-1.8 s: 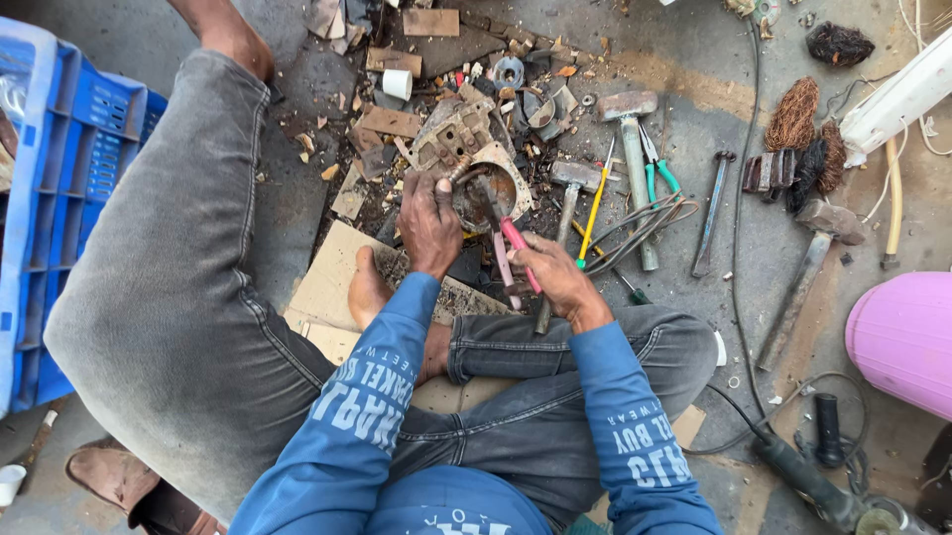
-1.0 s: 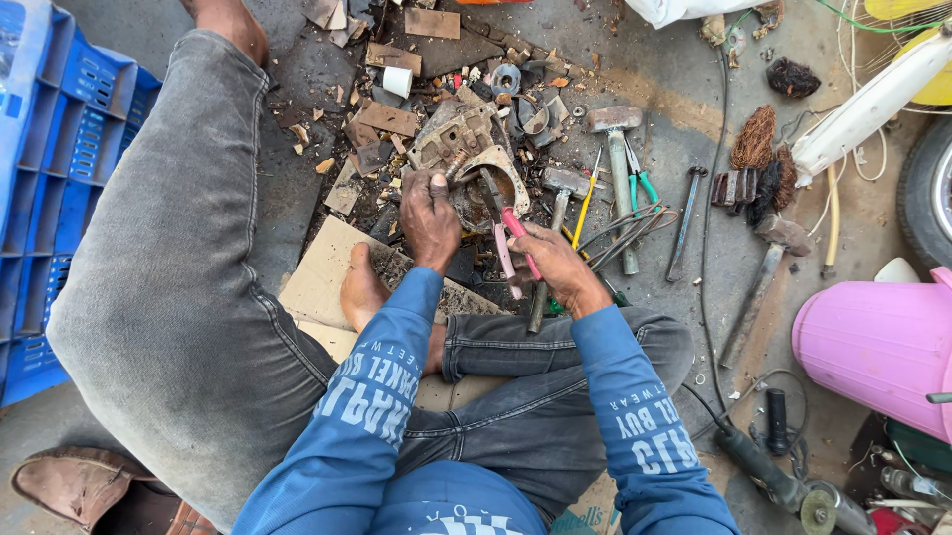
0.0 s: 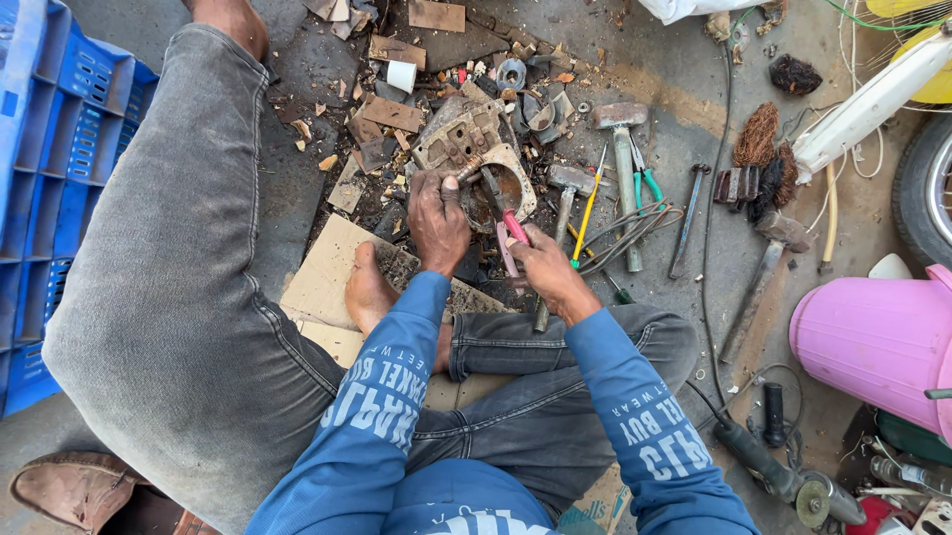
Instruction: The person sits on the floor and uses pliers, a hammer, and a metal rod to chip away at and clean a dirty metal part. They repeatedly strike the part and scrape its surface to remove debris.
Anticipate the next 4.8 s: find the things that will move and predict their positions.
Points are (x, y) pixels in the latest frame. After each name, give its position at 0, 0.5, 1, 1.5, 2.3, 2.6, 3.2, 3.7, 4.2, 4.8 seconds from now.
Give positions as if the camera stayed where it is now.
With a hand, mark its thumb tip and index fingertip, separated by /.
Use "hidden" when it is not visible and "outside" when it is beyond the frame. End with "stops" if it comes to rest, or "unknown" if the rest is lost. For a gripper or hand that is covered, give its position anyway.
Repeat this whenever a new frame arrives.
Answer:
pink-handled pliers: (507, 223) (506, 226) (508, 229) (508, 231) (516, 224) (548, 259) (554, 244) (564, 264) (558, 257) (554, 257)
bent metal piece with copper-colored coil spring: (470, 175) (471, 175) (491, 205) (493, 208) (486, 197) (517, 238) (533, 211) (505, 204) (530, 195) (565, 151)
left hand: (446, 176)/(450, 180) (448, 176)/(450, 178) (457, 152)/(406, 141) (482, 167)/(399, 135) (481, 162)/(393, 123) (482, 163)/(394, 123) (525, 194)/(522, 207) (550, 184)/(562, 193) (594, 178)/(603, 176) (585, 171)/(592, 179)
right hand: (510, 243)/(504, 231) (510, 245)/(507, 237) (498, 256)/(507, 263) (516, 261)/(532, 245) (537, 250)/(551, 218) (540, 285)/(564, 276) (542, 263)/(535, 245) (570, 275)/(548, 252) (561, 271)/(541, 257) (554, 269)/(537, 255)

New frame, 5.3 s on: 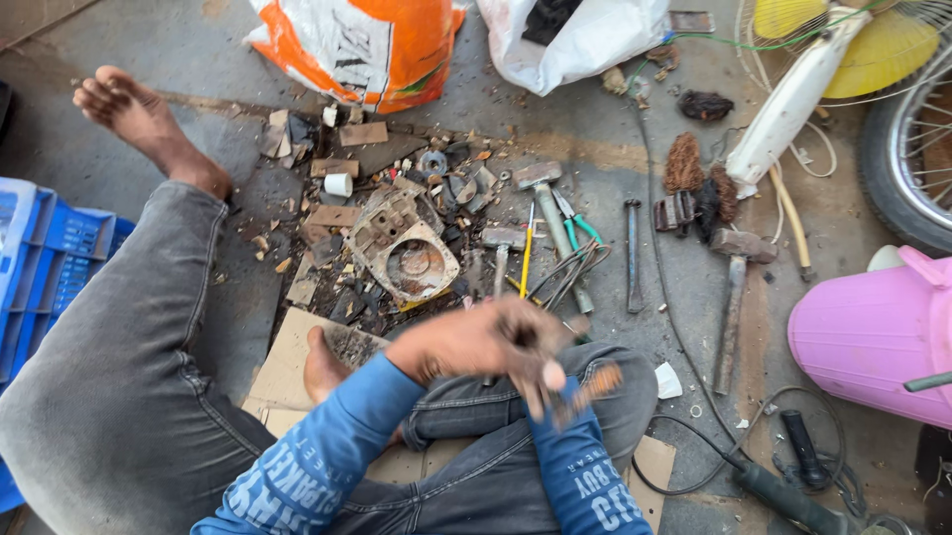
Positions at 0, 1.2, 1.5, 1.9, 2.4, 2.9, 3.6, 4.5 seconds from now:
pink-handled pliers: hidden (465, 306) (458, 317) (458, 317) (458, 317) (458, 317) (445, 312) (409, 316)
bent metal piece with copper-colored coil spring: (586, 389) (631, 101) (631, 101) (615, 119) hidden hidden hidden hidden
left hand: (536, 375)/(535, 376) (442, 213)/(433, 208) (421, 233)/(397, 222) (425, 236)/(407, 229) (421, 240)/(407, 216) (379, 233)/(383, 217) (375, 265)/(364, 263) (398, 219)/(382, 202)
right hand: (475, 312)/(471, 304) (462, 324)/(487, 320) (579, 147)/(582, 134) (598, 132)/(616, 127) outside/(595, 15) (487, 307)/(511, 293) (440, 330)/(469, 297) (417, 345)/(416, 303)

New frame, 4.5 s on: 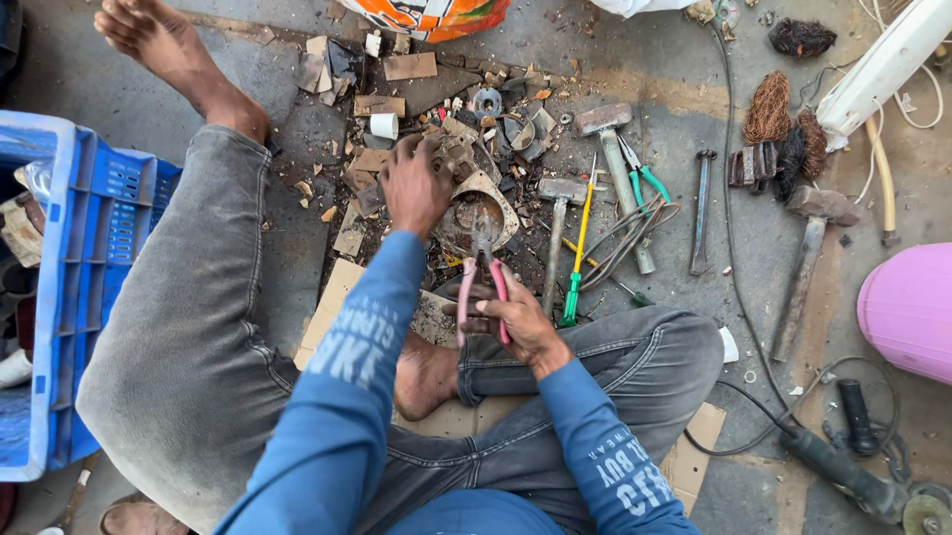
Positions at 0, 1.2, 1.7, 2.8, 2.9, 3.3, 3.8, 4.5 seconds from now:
pink-handled pliers: (482, 279) (533, 275) (488, 282) stops
long yellow screwdriver with green handle: (583, 235) (583, 235) (583, 229) (490, 258) (485, 258) (479, 275) (468, 267) (461, 278)
left hand: (452, 166)/(433, 147) (444, 145)/(421, 126) (430, 145)/(393, 135) (425, 153)/(391, 149) stops
right hand: (480, 306)/(475, 261) (521, 297)/(544, 259) (561, 278)/(590, 265) (501, 333)/(509, 291) (498, 337)/(505, 297) (487, 315)/(488, 282) (472, 320)/(469, 303) (473, 329)/(455, 333)

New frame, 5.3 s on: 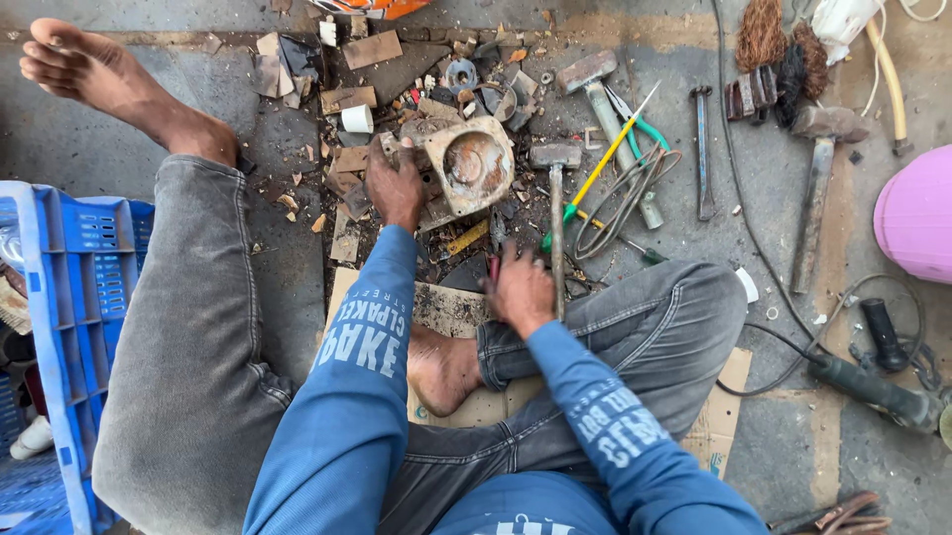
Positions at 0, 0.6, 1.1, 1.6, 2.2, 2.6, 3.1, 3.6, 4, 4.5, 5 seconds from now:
dirty cast metal housing with round cavity: (452, 171) (461, 174) (464, 170) (466, 171) (468, 173) stops
pink-handled pliers: (495, 265) (511, 285) (525, 200) (514, 190) (508, 182) (509, 218) (469, 240) (498, 215) (502, 222) (496, 235) (522, 197)
left hand: (404, 143)/(372, 139) (424, 138)/(390, 120) (448, 133)/(418, 108) (450, 132)/(419, 107) (450, 131)/(418, 108) (448, 130)/(419, 112) (445, 129)/(416, 111) (447, 135)/(414, 112) (464, 148)/(429, 120) stops
right hand: (490, 271)/(516, 241) (513, 301)/(505, 279) (540, 225)/(531, 187) (551, 215)/(527, 170) (541, 195)/(552, 165) (519, 220)/(522, 231) (485, 230)/(468, 244) (512, 235)/(531, 207) (506, 229)/(529, 234) (524, 224)/(492, 238) (541, 217)/(553, 185)

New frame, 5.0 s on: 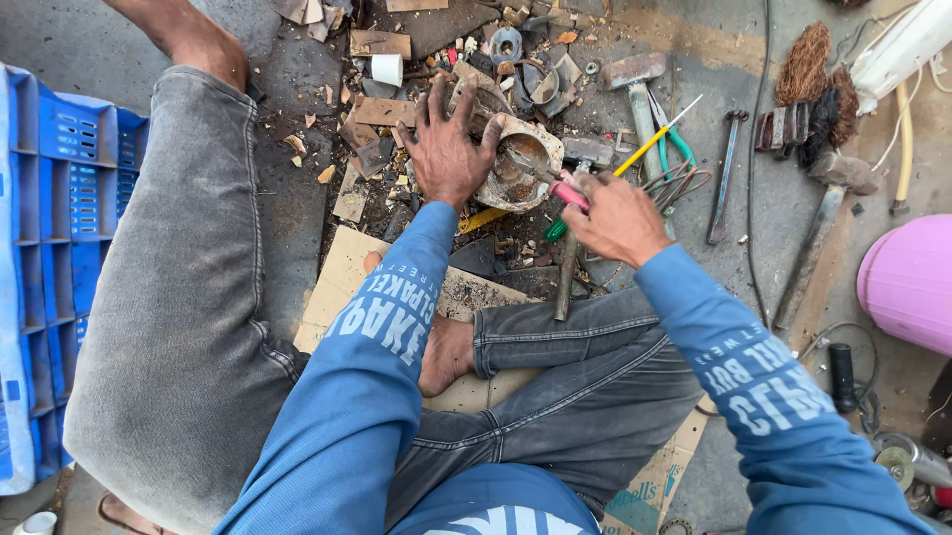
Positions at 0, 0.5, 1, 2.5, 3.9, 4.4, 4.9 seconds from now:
dirty cast metal housing with round cavity: (506, 147) (507, 148) (506, 147) (506, 149) (534, 168) (514, 154) (506, 149)
pink-handled pliers: (564, 190) (527, 232) (537, 208) (656, 277) (586, 329) (552, 246) (551, 212)
left hand: (502, 121)/(472, 80) (499, 120)/(470, 80) (504, 124)/(469, 79) (511, 127)/(476, 81) outside (462, 125)/(459, 102) (478, 142)/(469, 106)
right hand: (567, 213)/(584, 181) (531, 231)/(521, 253) (535, 222)/(563, 235) (650, 294)/(637, 296) (584, 353)/(572, 341) (544, 261)/(541, 264) (549, 232)/(553, 229)

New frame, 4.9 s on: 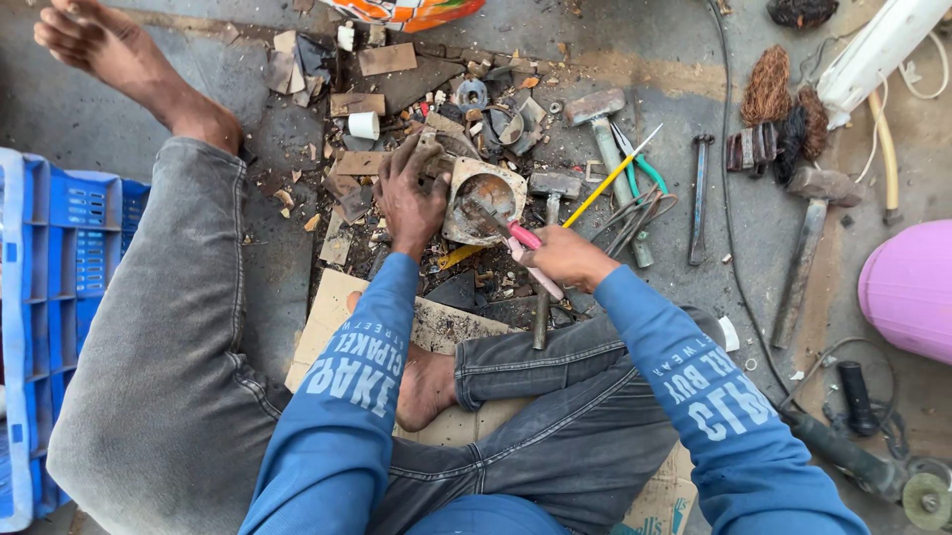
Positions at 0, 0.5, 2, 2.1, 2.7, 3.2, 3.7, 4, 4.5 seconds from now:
pink-handled pliers: (524, 244) (509, 233) (516, 226) (517, 224) (511, 232) (543, 263) (613, 238) (599, 238) (577, 239)
long yellow screwdriver with green handle: (599, 192) (599, 192) (599, 192) (599, 192) (599, 192) (599, 192) (599, 192) (599, 192) (629, 163)
left hand: (449, 183)/(437, 153) (453, 183)/(440, 150) (477, 198)/(442, 151) (467, 186)/(444, 150) (451, 182)/(446, 149) stops
right hand: (522, 263)/(529, 260) (519, 253)/(535, 242) (534, 243)/(542, 251) (535, 244)/(548, 254) (546, 252)/(559, 234) (555, 284)/(564, 284) (597, 251)/(638, 223) (572, 236)/(580, 230) (604, 192)/(608, 201)

